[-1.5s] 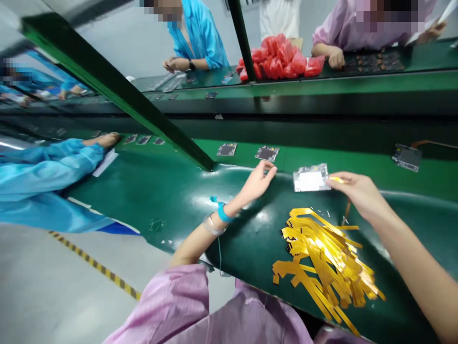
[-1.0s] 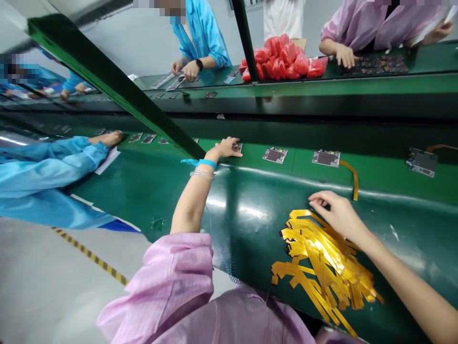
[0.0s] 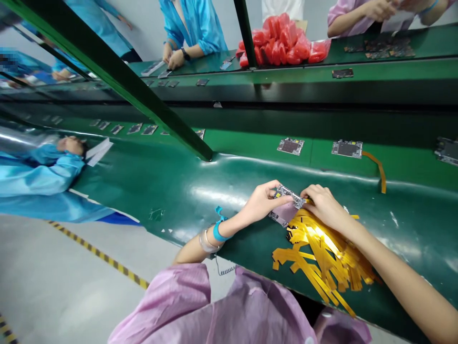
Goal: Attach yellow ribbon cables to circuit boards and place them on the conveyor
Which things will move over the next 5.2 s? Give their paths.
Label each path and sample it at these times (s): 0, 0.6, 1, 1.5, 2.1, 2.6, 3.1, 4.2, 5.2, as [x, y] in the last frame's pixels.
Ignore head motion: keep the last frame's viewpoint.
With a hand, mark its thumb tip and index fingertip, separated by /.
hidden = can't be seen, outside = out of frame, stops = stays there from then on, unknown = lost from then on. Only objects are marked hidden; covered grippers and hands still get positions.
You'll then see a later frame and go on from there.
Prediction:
grey circuit board: [286, 205] [279, 224] [279, 225] [291, 244] [296, 246] [297, 247] [298, 247] [324, 151] [324, 151]
yellow ribbon cable: hidden [300, 208] [300, 210] [322, 244] [320, 244] [320, 248] [319, 250] [333, 152] [357, 164]
grey circuit board: [199, 135] [199, 135] [199, 135] [199, 135] [199, 135] [199, 135] [199, 135] hidden [274, 215]
left hand: [295, 199]/[283, 198] [292, 212]/[282, 210] [291, 213]/[282, 211] [308, 241]/[297, 236] [319, 246]/[315, 235] [320, 253]/[313, 243] [319, 254]/[309, 247] unknown
right hand: [303, 203]/[301, 203] [305, 198]/[305, 206] [302, 206]/[303, 209] [318, 238]/[315, 239] [327, 246]/[325, 255] [325, 255]/[324, 263] [322, 254]/[319, 262] [333, 158]/[334, 157] [315, 212]/[313, 211]

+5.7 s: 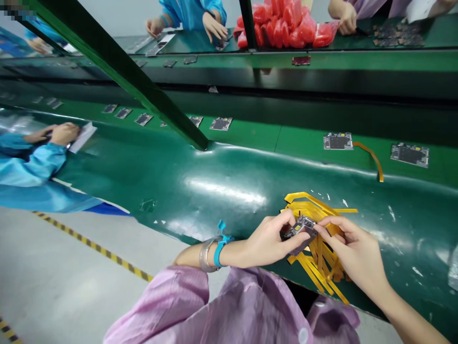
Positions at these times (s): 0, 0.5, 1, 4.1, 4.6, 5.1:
grey circuit board: [301, 233] [302, 245] [304, 244] [442, 151] stops
yellow ribbon cable: [323, 227] [333, 237] [326, 246] [409, 148] stops
left hand: [309, 237]/[289, 233] [321, 233]/[309, 227] [317, 245]/[315, 235] [234, 221]/[240, 219] [232, 222]/[238, 219] [237, 216]/[244, 215]
right hand: [319, 228]/[318, 230] [340, 239]/[326, 238] [321, 244]/[322, 256] unknown

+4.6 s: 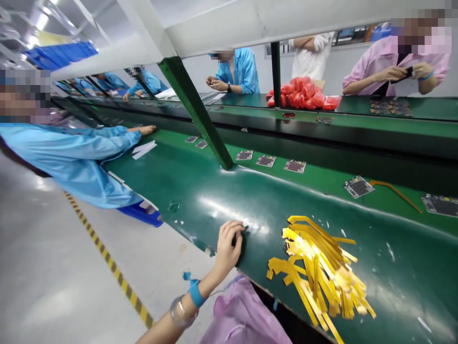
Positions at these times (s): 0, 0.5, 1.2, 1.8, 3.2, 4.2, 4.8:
grey circuit board: [266, 161] [266, 161] [280, 162] [318, 213] [299, 223] [299, 211] [339, 169]
yellow ribbon cable: hidden hidden [303, 210] [347, 218] [319, 235] [319, 218] [347, 182]
grey circuit board: hidden hidden [234, 153] [234, 153] [234, 153] [234, 153] [264, 163]
left hand: [238, 231]/[245, 230] [244, 227]/[250, 227] [282, 163]/[281, 159] [316, 232]/[307, 222] [318, 256]/[321, 249] [322, 220]/[313, 222] [261, 169]/[265, 160]

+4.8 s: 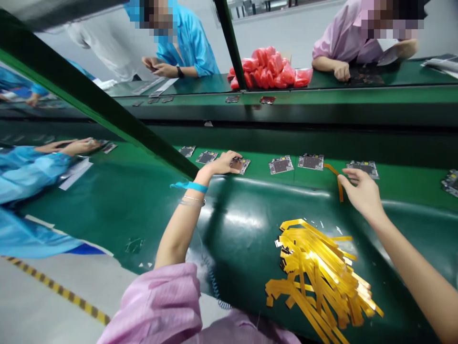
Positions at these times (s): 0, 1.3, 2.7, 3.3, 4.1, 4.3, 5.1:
yellow ribbon cable: [338, 178] [371, 206] stops
grey circuit board: [240, 165] [309, 274] [286, 285] [289, 275] [292, 269] [290, 270] [323, 174]
yellow ribbon cable: hidden [340, 273] [310, 282] [314, 281] [312, 276] [311, 275] [344, 186]
grey circuit board: [186, 152] [186, 152] [186, 152] [186, 152] [186, 152] [186, 152] [246, 159]
left hand: [239, 173]/[240, 160] [307, 261]/[300, 245] [320, 267]/[310, 261] [317, 265]/[306, 261] [319, 269]/[299, 262] [321, 267]/[305, 261] [249, 166]/[248, 151]
right hand: [338, 175]/[339, 174] [324, 250]/[324, 251] [328, 262]/[321, 255] [327, 274]/[326, 267] [321, 277]/[320, 273] [324, 269]/[317, 262] [346, 184]/[349, 178]

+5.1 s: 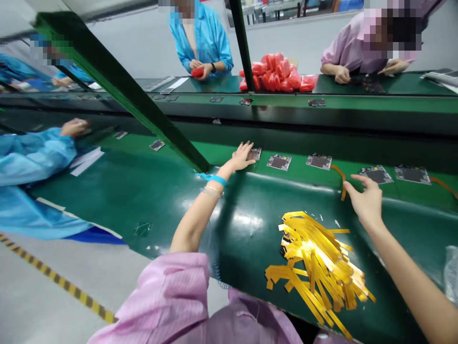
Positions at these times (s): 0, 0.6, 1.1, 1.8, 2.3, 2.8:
yellow ribbon cable: [343, 180] [360, 184] stops
grey circuit board: [253, 154] [265, 167] [291, 239] [308, 253] [306, 257] [305, 258]
yellow ribbon cable: hidden [287, 229] [320, 235] [336, 247] [330, 259] [328, 261]
left hand: [254, 162]/[254, 148] [267, 171]/[259, 171] [301, 234]/[282, 231] [319, 237]/[315, 232] [323, 258]/[314, 252] [323, 263]/[311, 256]
right hand: [345, 181]/[348, 176] [286, 229]/[289, 232] [311, 236]/[313, 236] [328, 252]/[330, 247] [324, 253]/[334, 272] [323, 256]/[333, 274]

